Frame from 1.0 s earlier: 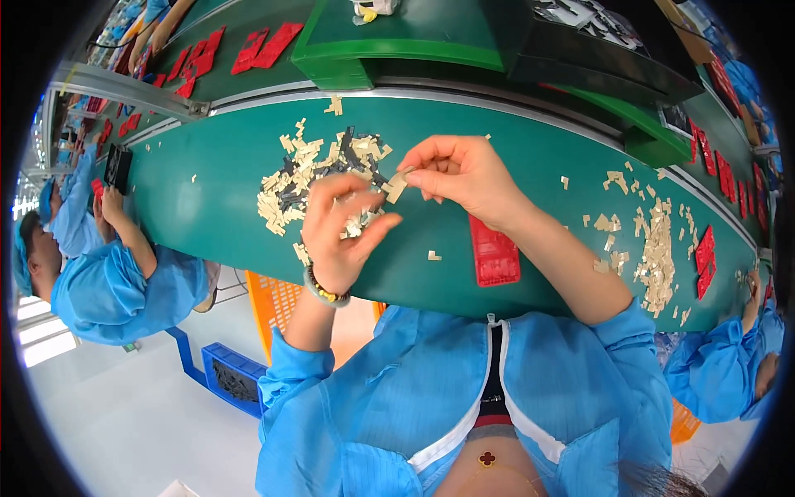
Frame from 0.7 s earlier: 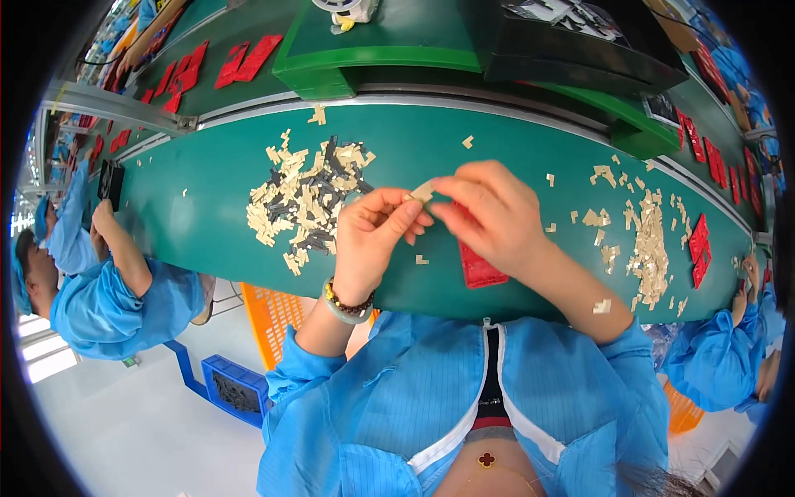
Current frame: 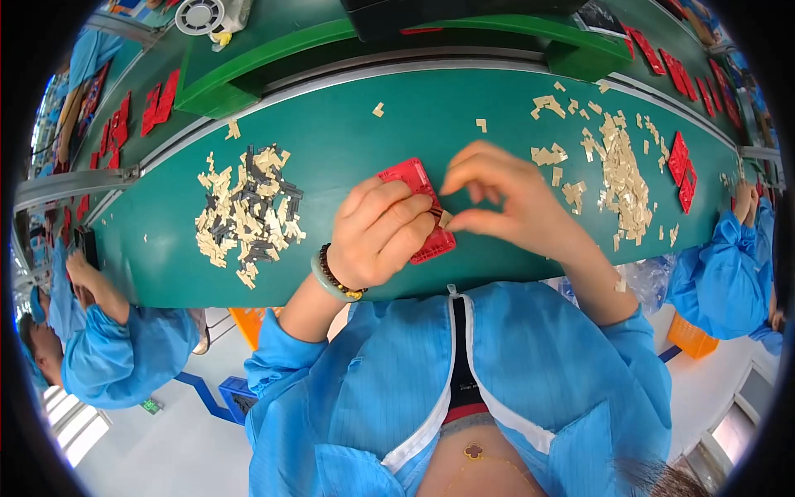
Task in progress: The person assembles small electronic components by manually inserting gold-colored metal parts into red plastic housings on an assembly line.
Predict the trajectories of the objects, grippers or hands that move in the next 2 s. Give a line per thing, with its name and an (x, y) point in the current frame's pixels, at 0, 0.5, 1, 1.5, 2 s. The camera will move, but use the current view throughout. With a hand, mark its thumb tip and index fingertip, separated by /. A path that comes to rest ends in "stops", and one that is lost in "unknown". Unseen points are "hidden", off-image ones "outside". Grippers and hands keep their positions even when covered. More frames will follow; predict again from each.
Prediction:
small black adhesive piece: (436, 214) (400, 187) (405, 172) stops
beige backing paper: (446, 220) (474, 181) hidden hidden hidden
left hand: (429, 223)/(431, 213) (374, 191)/(382, 171) (419, 228)/(408, 198) (424, 231)/(410, 197) (421, 224)/(411, 190)
right hand: (458, 205)/(469, 186) (484, 204)/(475, 183) (411, 168)/(417, 169) (411, 167)/(417, 168) (421, 178)/(418, 167)

